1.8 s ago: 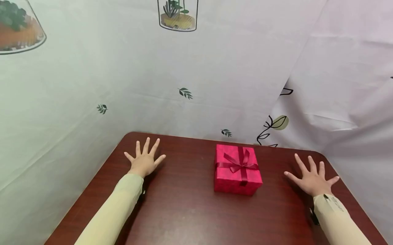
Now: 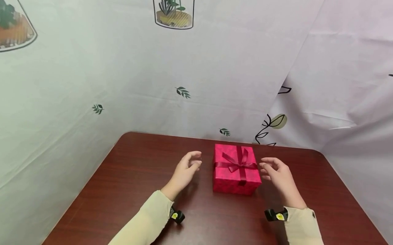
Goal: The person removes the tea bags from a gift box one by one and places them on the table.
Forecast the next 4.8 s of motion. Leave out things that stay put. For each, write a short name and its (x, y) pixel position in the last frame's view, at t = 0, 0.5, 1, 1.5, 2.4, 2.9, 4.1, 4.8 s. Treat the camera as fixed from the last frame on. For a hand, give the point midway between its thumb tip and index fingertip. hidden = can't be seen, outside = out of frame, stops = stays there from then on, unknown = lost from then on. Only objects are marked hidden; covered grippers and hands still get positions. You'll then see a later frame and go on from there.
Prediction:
red gift box lid with ribbon bow: (236, 165) (236, 165) (236, 164) (237, 163) (239, 163) (240, 162) (257, 157) (287, 170)
left hand: (198, 159) (211, 168) (214, 168) (215, 167) (216, 166) (215, 165) (231, 164) (259, 181)
right hand: (262, 162) (255, 165) (253, 168) (253, 166) (257, 163) (258, 160) (280, 157) (306, 172)

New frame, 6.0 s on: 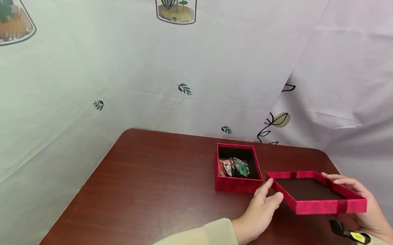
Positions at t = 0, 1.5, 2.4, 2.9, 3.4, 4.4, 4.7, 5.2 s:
red gift box lid with ribbon bow: (315, 192) (287, 179) (293, 181) stops
tea bag with green label: (242, 167) (242, 167) (242, 167) (242, 167) (242, 167) (244, 165) (245, 161) (237, 155)
left hand: (278, 188) (276, 193) (255, 195) (230, 163) (236, 158) (238, 170) (237, 166) (228, 155)
right hand: (333, 191) (285, 179) (262, 162) (252, 163) stops

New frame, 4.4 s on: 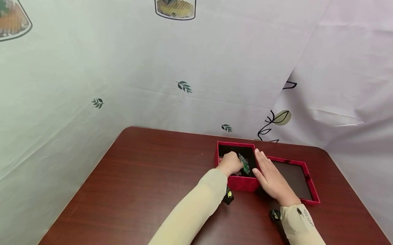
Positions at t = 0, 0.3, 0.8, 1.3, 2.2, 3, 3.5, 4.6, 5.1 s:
tea bag with green label: (244, 164) (245, 160) (237, 154) (216, 146) (194, 160) (192, 159) stops
left hand: (238, 168) (237, 164) (228, 153) (204, 149) (182, 161) (181, 161) (182, 153) (237, 156) (238, 164)

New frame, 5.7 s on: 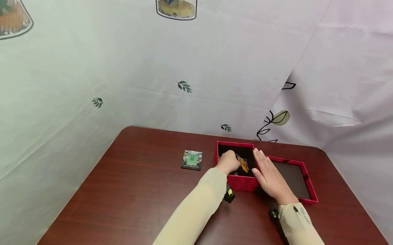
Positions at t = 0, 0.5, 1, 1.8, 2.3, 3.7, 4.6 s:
tea bag with orange label: (244, 164) (244, 161) (244, 158) (237, 156) (224, 148) (171, 155) (173, 157)
left hand: (236, 165) (239, 164) (237, 159) (225, 155) (211, 150) (158, 155) (160, 155)

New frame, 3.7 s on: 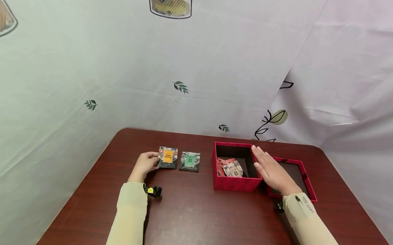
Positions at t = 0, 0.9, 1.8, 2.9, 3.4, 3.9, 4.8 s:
left hand: (155, 157) (156, 157) (209, 153) (235, 157) (233, 166) (236, 165) (228, 153)

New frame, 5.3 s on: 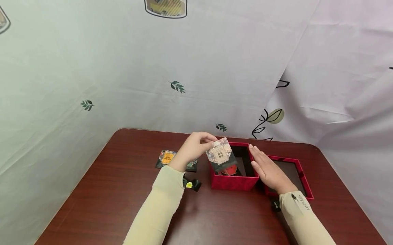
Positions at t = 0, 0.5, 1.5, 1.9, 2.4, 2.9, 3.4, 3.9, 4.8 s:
tea bag with beige label: (221, 155) (199, 154) (162, 161) (153, 159) (151, 157) stops
left hand: (213, 144) (192, 144) (156, 152) (149, 149) (144, 147) (144, 145) (152, 140) (179, 141) (224, 151)

